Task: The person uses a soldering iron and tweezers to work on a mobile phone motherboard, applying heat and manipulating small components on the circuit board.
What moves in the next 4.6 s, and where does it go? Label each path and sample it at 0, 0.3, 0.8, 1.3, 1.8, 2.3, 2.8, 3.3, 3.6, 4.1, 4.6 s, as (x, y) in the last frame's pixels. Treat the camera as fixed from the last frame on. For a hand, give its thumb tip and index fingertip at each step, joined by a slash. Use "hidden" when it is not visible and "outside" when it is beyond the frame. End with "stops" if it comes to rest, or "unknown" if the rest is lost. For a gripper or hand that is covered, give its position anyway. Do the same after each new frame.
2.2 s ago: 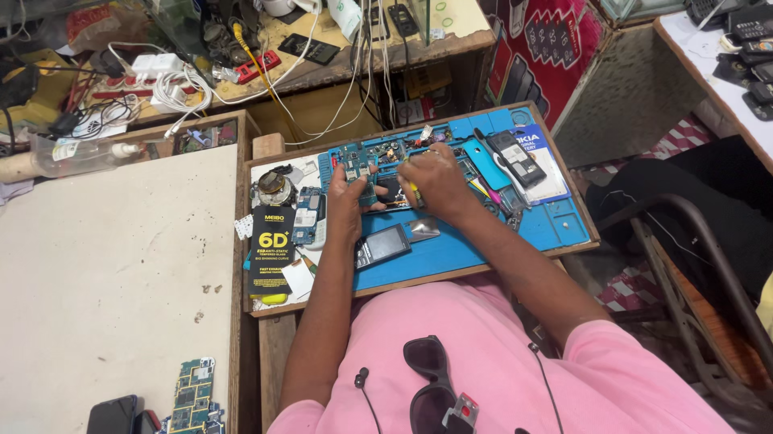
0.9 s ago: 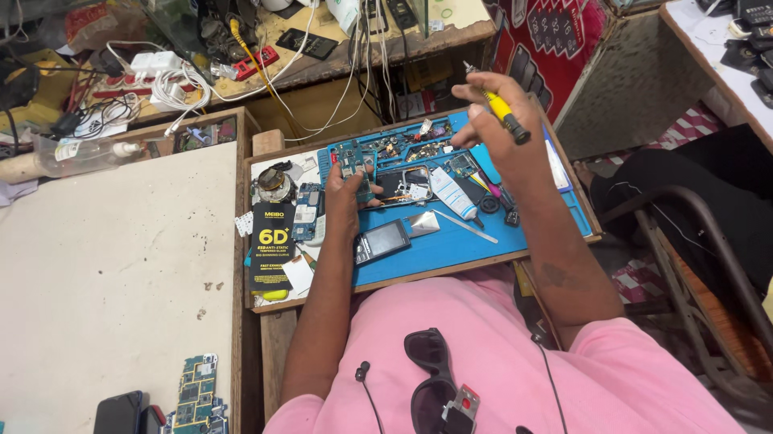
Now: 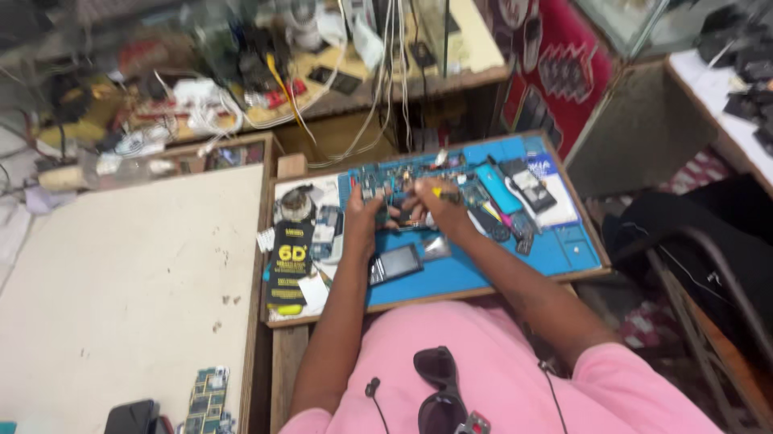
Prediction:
green phone motherboard: (374, 193) (375, 187) (385, 188) (390, 195) (382, 198) (385, 200) (391, 207) (389, 206) (392, 209) (391, 210) (385, 208)
left hand: (382, 194)/(378, 180) (378, 193)/(374, 178) (387, 202)/(389, 175) (387, 191)/(395, 180) (377, 187)/(386, 187) (387, 191)/(392, 185) (392, 201)/(396, 190) (393, 193)/(401, 188) (392, 191)/(399, 188) (391, 191)/(398, 192) (386, 191)/(395, 194)

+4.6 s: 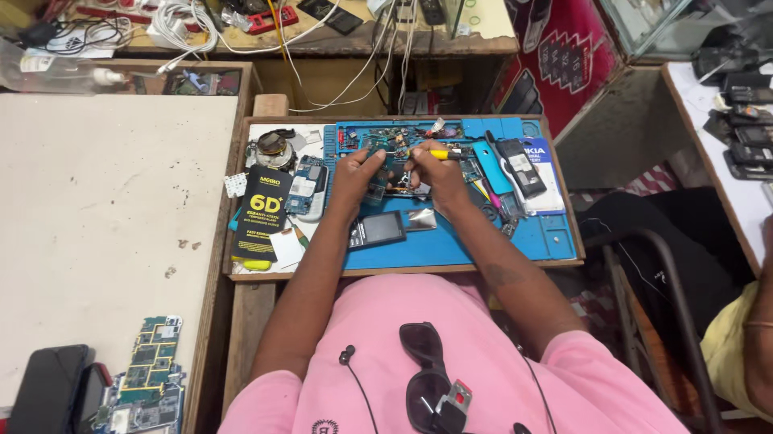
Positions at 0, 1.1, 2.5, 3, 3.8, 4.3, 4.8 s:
green phone motherboard: (378, 171) (382, 171) (384, 175) (374, 171) (353, 177) (352, 169) (353, 170)
yellow-handled screwdriver: (437, 154) (451, 153) (439, 156) (446, 143) (411, 153) (408, 164) (408, 166)
left hand: (382, 153)/(390, 158) (388, 162)/(390, 151) (391, 165)/(395, 155) (357, 147)/(375, 141) (344, 141)/(366, 144) (334, 141)/(366, 137) (337, 142)/(365, 136)
right hand: (420, 153)/(415, 154) (433, 147)/(426, 145) (420, 151)/(414, 148) (437, 141)/(430, 155) (399, 160)/(415, 177) (403, 173)/(417, 180) (402, 175)/(417, 180)

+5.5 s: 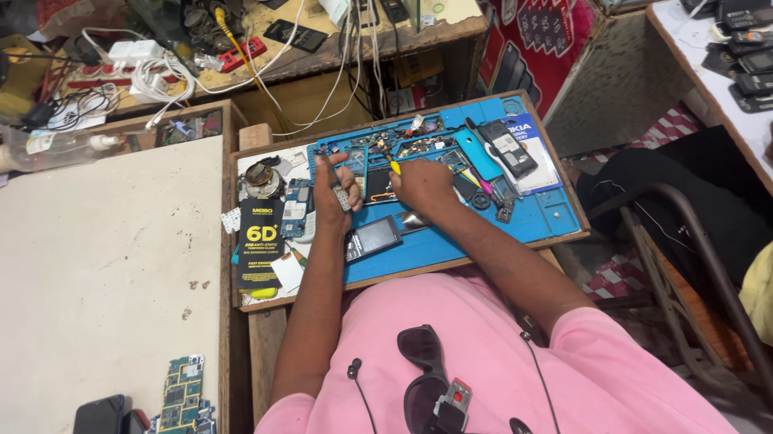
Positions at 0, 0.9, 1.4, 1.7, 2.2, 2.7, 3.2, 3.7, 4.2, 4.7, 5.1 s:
green phone motherboard: (336, 186) (342, 186) (350, 173) (365, 172) (355, 169) (358, 163) (362, 160) (364, 161) (354, 157) (350, 158) (348, 162)
yellow-handled screwdriver: (395, 168) (392, 169) (391, 167) (403, 168) (399, 168) (399, 172) (397, 170) (397, 173) (396, 171) (398, 169) (423, 126)
left hand: (315, 159)/(345, 158) (344, 161)/(341, 163) (350, 161)/(343, 157) (366, 165)/(360, 155) (348, 162)/(354, 155) (363, 177)/(351, 144) (367, 193)/(365, 147) (375, 182)/(370, 154) (365, 172)/(360, 150) (361, 167)/(358, 153) (345, 164)/(354, 156)
right hand: (390, 176)/(408, 179) (390, 179)/(405, 179) (388, 177)/(402, 175) (397, 179)/(412, 179) (397, 180)/(409, 176) (395, 181)/(411, 179) (402, 190)/(411, 180) (396, 188)/(411, 180) (394, 183)/(410, 178) (395, 180)/(410, 177) (414, 140)/(413, 145)

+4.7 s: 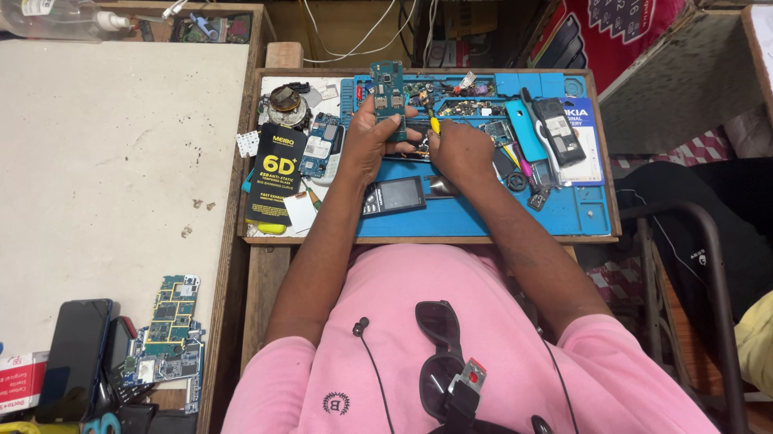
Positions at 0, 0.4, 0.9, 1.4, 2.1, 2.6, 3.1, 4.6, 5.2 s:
green phone motherboard: (389, 101) (386, 105) (396, 108) (397, 108) (402, 108) (403, 109) (406, 109) (405, 116) (401, 118)
yellow-handled screwdriver: (435, 124) (479, 80) (475, 105) (461, 117) (460, 119) (456, 120) (454, 122) (467, 112) (471, 111)
left hand: (401, 114)/(398, 96) (384, 107)/(394, 99) (388, 108)/(405, 98) (396, 112)/(409, 105) (404, 125)/(411, 106) (403, 127)/(412, 104) (406, 126)/(411, 100) (408, 128)/(414, 109) (403, 134)/(410, 105)
right hand: (429, 135)/(445, 135) (466, 96)/(461, 100) (464, 104)/(454, 95) (446, 116)/(438, 109) (446, 118)/(436, 112) (441, 121)/(430, 114) (440, 123)/(430, 113) (452, 113)/(443, 107) (459, 109)/(450, 106)

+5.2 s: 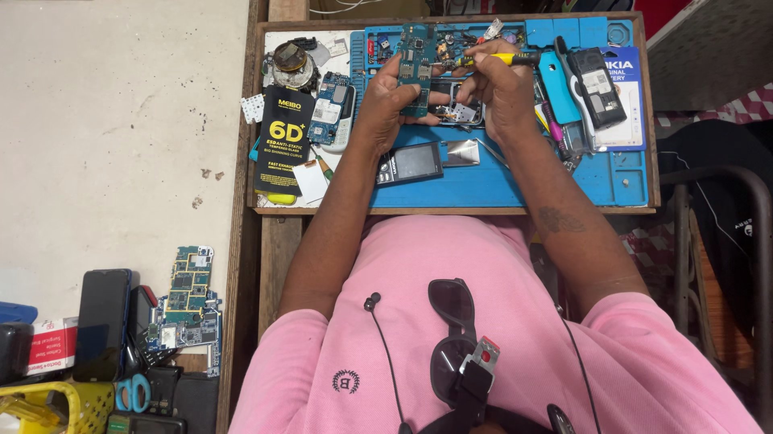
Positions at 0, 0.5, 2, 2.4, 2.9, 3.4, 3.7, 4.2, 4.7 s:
left hand: (418, 88)/(426, 54) (416, 81)/(423, 52) (428, 79)/(429, 75) (426, 78)/(427, 73) (425, 79)/(430, 65) stops

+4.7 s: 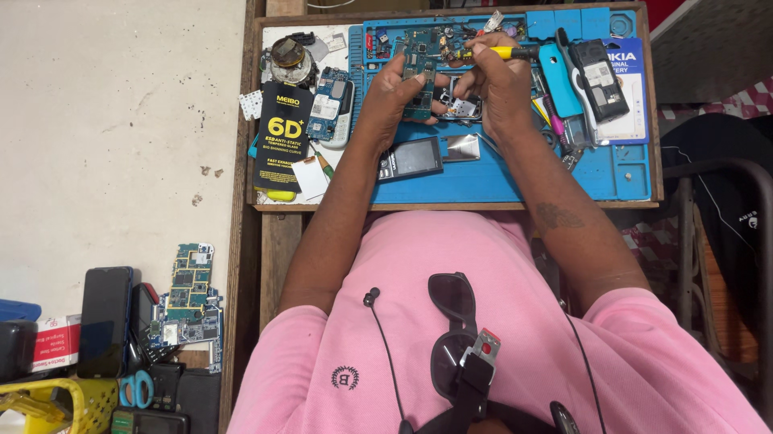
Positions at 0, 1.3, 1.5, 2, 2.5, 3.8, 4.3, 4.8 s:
yellow-handled screwdriver: (498, 52) (501, 52) (495, 55) (486, 58) (487, 58) (482, 60) (490, 56) (492, 57)
right hand: (481, 49)/(473, 44) (485, 48)/(475, 46) (477, 51)/(470, 48) (468, 57)/(457, 48) (469, 56)/(461, 51) (465, 57)/(457, 52) (472, 52)/(463, 48) (473, 52)/(464, 48)

